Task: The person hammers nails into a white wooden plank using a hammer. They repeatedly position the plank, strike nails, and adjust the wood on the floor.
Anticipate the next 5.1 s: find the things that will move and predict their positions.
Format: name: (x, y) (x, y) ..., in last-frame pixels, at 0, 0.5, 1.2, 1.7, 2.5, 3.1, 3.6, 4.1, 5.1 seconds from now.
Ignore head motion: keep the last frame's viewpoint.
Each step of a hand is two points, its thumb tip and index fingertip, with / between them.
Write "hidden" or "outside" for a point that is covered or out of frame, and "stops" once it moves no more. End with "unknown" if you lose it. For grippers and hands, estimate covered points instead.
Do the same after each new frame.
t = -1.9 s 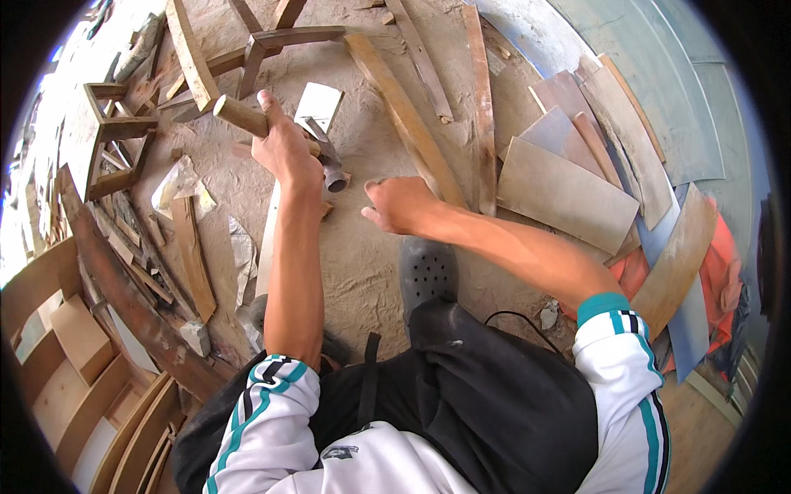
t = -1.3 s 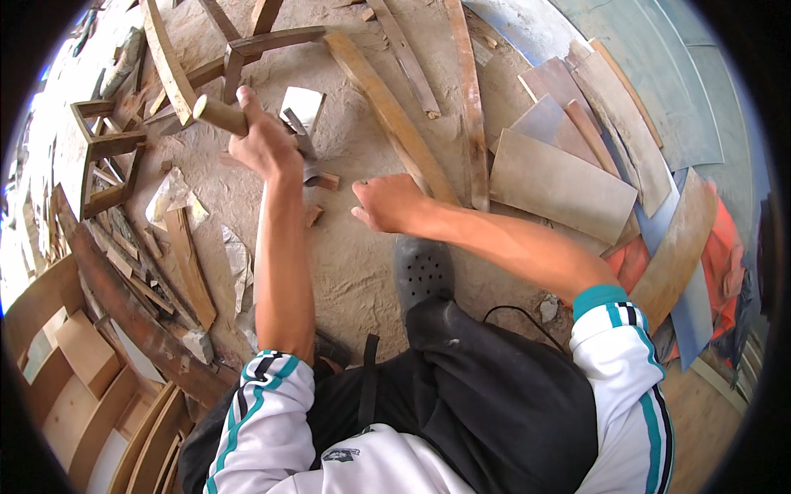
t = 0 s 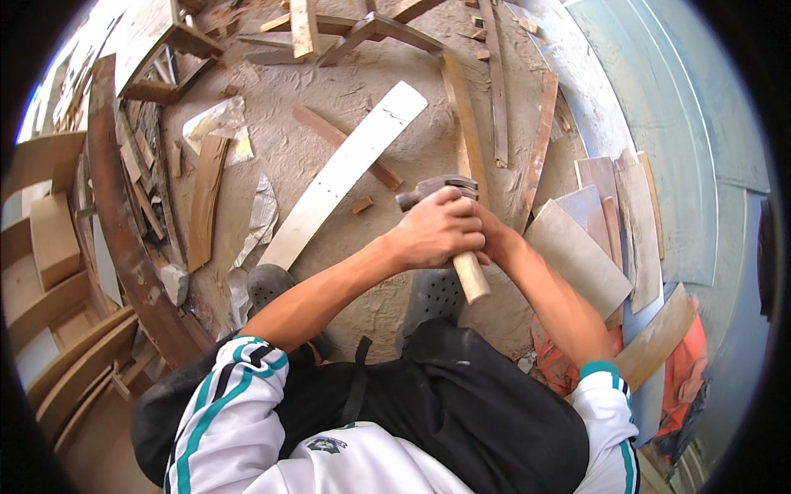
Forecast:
claw hammer with wooden handle: (452, 228) (447, 130) (419, 102) (422, 108) (432, 122) (452, 111) (439, 104) (440, 115) (431, 109)
white wooden plank: (336, 175) (324, 187) (322, 193) (319, 194) (322, 194) (323, 191) stops
left hand: (483, 263)/(471, 245) (385, 166)/(343, 130) (385, 163)/(353, 133) (382, 161)/(352, 134) (385, 161)/(354, 130) (380, 165)/(343, 134) (376, 165)/(340, 135) stops
right hand: (447, 175)/(428, 192) (420, 130)/(430, 121) (403, 107)/(399, 79) (398, 111)/(388, 80) (411, 121)/(407, 99) (429, 107)/(440, 100) (411, 99)/(406, 76) (420, 115)/(417, 79) (407, 109)/(401, 74)

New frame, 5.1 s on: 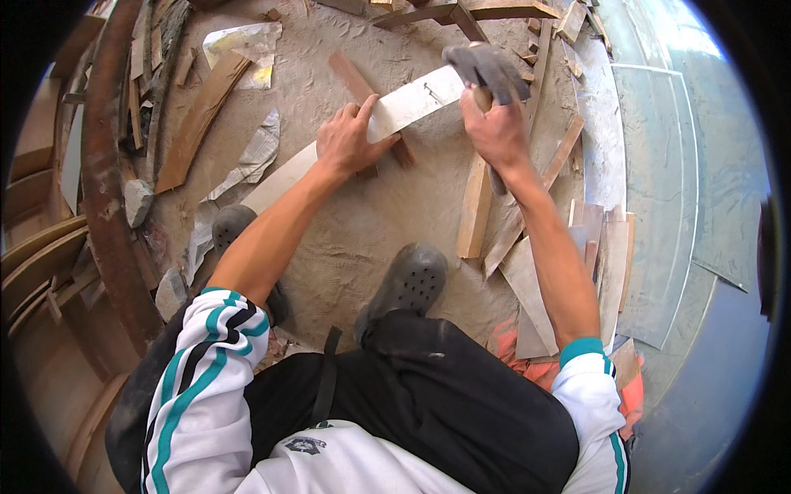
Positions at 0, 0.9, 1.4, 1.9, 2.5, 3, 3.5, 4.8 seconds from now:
claw hammer with wooden handle: (487, 105) (490, 107) (455, 137) (425, 141) (411, 76) (422, 67) (422, 71) (424, 60)
white wooden plank: (340, 138) (342, 136) (353, 134) (395, 129) stops
small wooden block: (367, 173) (367, 173) (367, 173) (367, 173) (367, 173) (367, 173) (367, 173) (417, 113)
left hand: (395, 139)/(373, 96) (397, 140)/(376, 96) (396, 140)/(375, 92) (461, 157)/(454, 138) (452, 27)/(435, 43) (459, 19)/(445, 37) (460, 37)/(440, 55) (477, 12)/(461, 27)
right hand: (465, 96)/(473, 62) (474, 98)/(476, 80) (444, 140)/(451, 135) (405, 130)/(397, 137) (469, 129)/(445, 144) (477, 139)/(456, 152) (414, 163)/(425, 156) (404, 117)/(418, 115)

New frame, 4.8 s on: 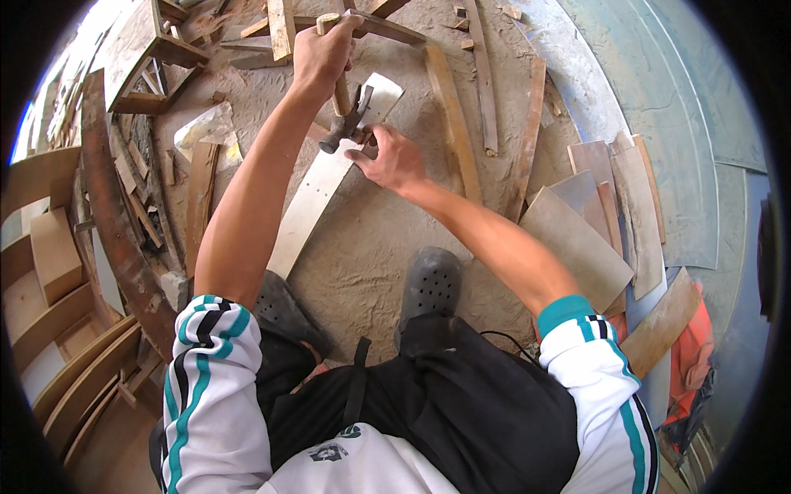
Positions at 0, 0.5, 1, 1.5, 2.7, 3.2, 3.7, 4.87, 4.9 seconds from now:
long reddish-brown wooden slat: (528, 146) (528, 146) (527, 155) (532, 163) (493, 102) (434, 105) (337, 115) (343, 129) (347, 112)
left hand: (359, 20)/(355, 41) (365, 20)/(359, 43) (381, 33)/(367, 54) (376, 58)/(367, 77) (366, 81)/(353, 100) (354, 76)/(347, 94) (353, 83)/(349, 98) stops
right hand: (356, 143)/(371, 134) (356, 140)/(370, 128) (496, 153)/(519, 141) (519, 162)/(525, 164) (492, 164)/(503, 152) (449, 136)/(470, 100) (416, 175)/(409, 123) (425, 162)/(413, 127) (421, 168)/(406, 135)

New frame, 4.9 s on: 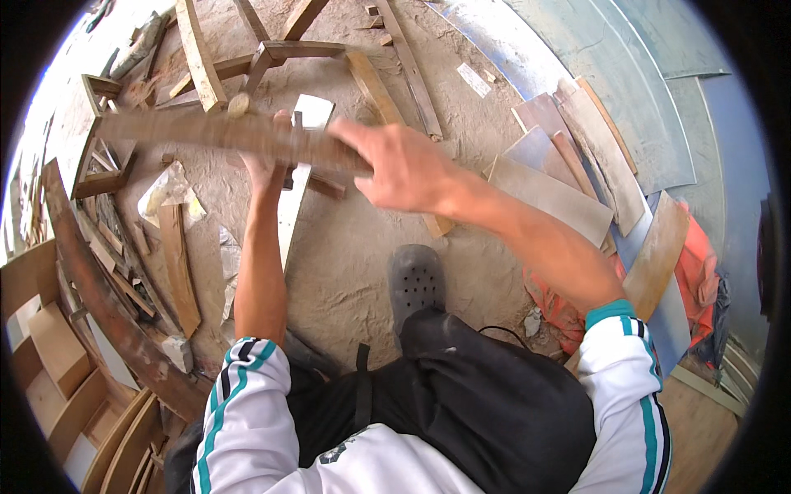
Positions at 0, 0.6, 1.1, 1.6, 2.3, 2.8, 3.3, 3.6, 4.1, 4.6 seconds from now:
claw hammer with wooden handle: (262, 128) (245, 177) (217, 200) (244, 187) (282, 104) (242, 154) (266, 143) (255, 145) (245, 167) (250, 132)
long reddish-brown wooden slat: (278, 140) (390, 80) (447, 100) (447, 121) stops
small wooden block: (289, 156) (289, 156) (289, 156) hidden hidden hidden hidden hidden hidden (291, 179)
left hand: (281, 115)/(281, 126) (250, 157)/(247, 177) (200, 183)/(204, 203) (202, 175)/(210, 197) (258, 77)/(259, 105) (221, 138)/(225, 162) (243, 123)/(248, 148) (233, 125)/(241, 151) (248, 137)/(246, 156) (261, 87)/(261, 105)
right hand: (363, 170)/(339, 143) (376, 98)/(378, 63) (448, 141)/(466, 117) (393, 138)/(392, 107) (382, 17)/(376, 17) outside outside (410, 19)/(412, 23) (369, 174)/(377, 166) (291, 193)/(298, 165)

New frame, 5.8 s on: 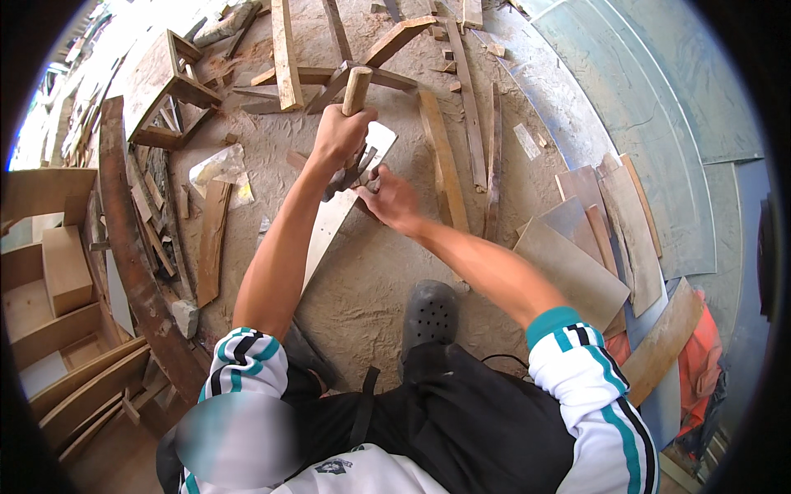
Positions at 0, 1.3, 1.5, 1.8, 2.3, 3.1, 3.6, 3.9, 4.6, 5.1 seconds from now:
claw hammer with wooden handle: (350, 136) (371, 131) (360, 133) (356, 140) (355, 136) (359, 136) (352, 135) (343, 140) (337, 140) (339, 134)
long reddish-brown wooden slat: (494, 179) (494, 179) (494, 179) (494, 179) (494, 183) (474, 161) (420, 137) (411, 153) (417, 128) (437, 123)
small wooden block: (368, 182) (368, 183) (366, 181) (367, 181) (348, 175) stops
left hand: (373, 114)/(363, 131) (394, 113)/(377, 127) (384, 113)/(372, 128) (378, 122)/(368, 136) (380, 123)/(369, 137) (384, 135)/(370, 140) (376, 134)/(362, 142) (361, 135)/(351, 145) (355, 133)/(347, 141) (359, 128)/(347, 142)
right hand: (354, 191)/(375, 179) (352, 188)/(367, 180) (352, 190)/(369, 180) (352, 189)/(368, 179) (486, 198)/(509, 187) (466, 212)/(481, 201) (458, 205)/(465, 191) (447, 205)/(452, 195) (448, 180)/(449, 160) (450, 181)/(458, 162)

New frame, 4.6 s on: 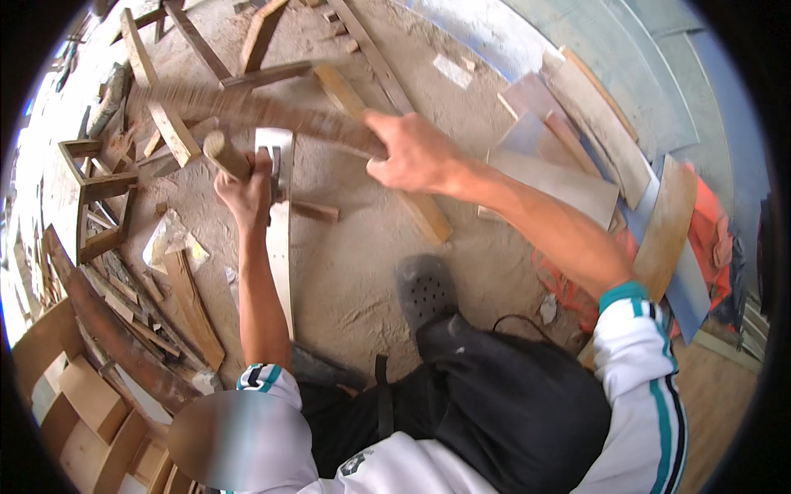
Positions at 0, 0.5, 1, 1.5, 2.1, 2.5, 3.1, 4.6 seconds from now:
claw hammer with wooden handle: (247, 170) (244, 165) (237, 173) (228, 179) (235, 176) (241, 176) (234, 181) (234, 181)
long reddish-brown wooden slat: (315, 123) (334, 107) (349, 102) (354, 93) (362, 134) (444, 162) (402, 143) (326, 146)
left hand: (261, 154)/(257, 166) (260, 149)/(256, 169) (243, 117)/(246, 138) (238, 148)/(242, 161) (232, 128)/(234, 144) (240, 121)/(240, 142) (232, 137)/(236, 156) (235, 128)/(239, 144)
right hand: (377, 160)/(369, 137) (379, 160)/(381, 133) (384, 165)/(389, 146) (381, 164)/(391, 149) (389, 184)/(418, 165) (444, 190)/(467, 181) (411, 195)/(430, 180) (385, 190)/(396, 162)

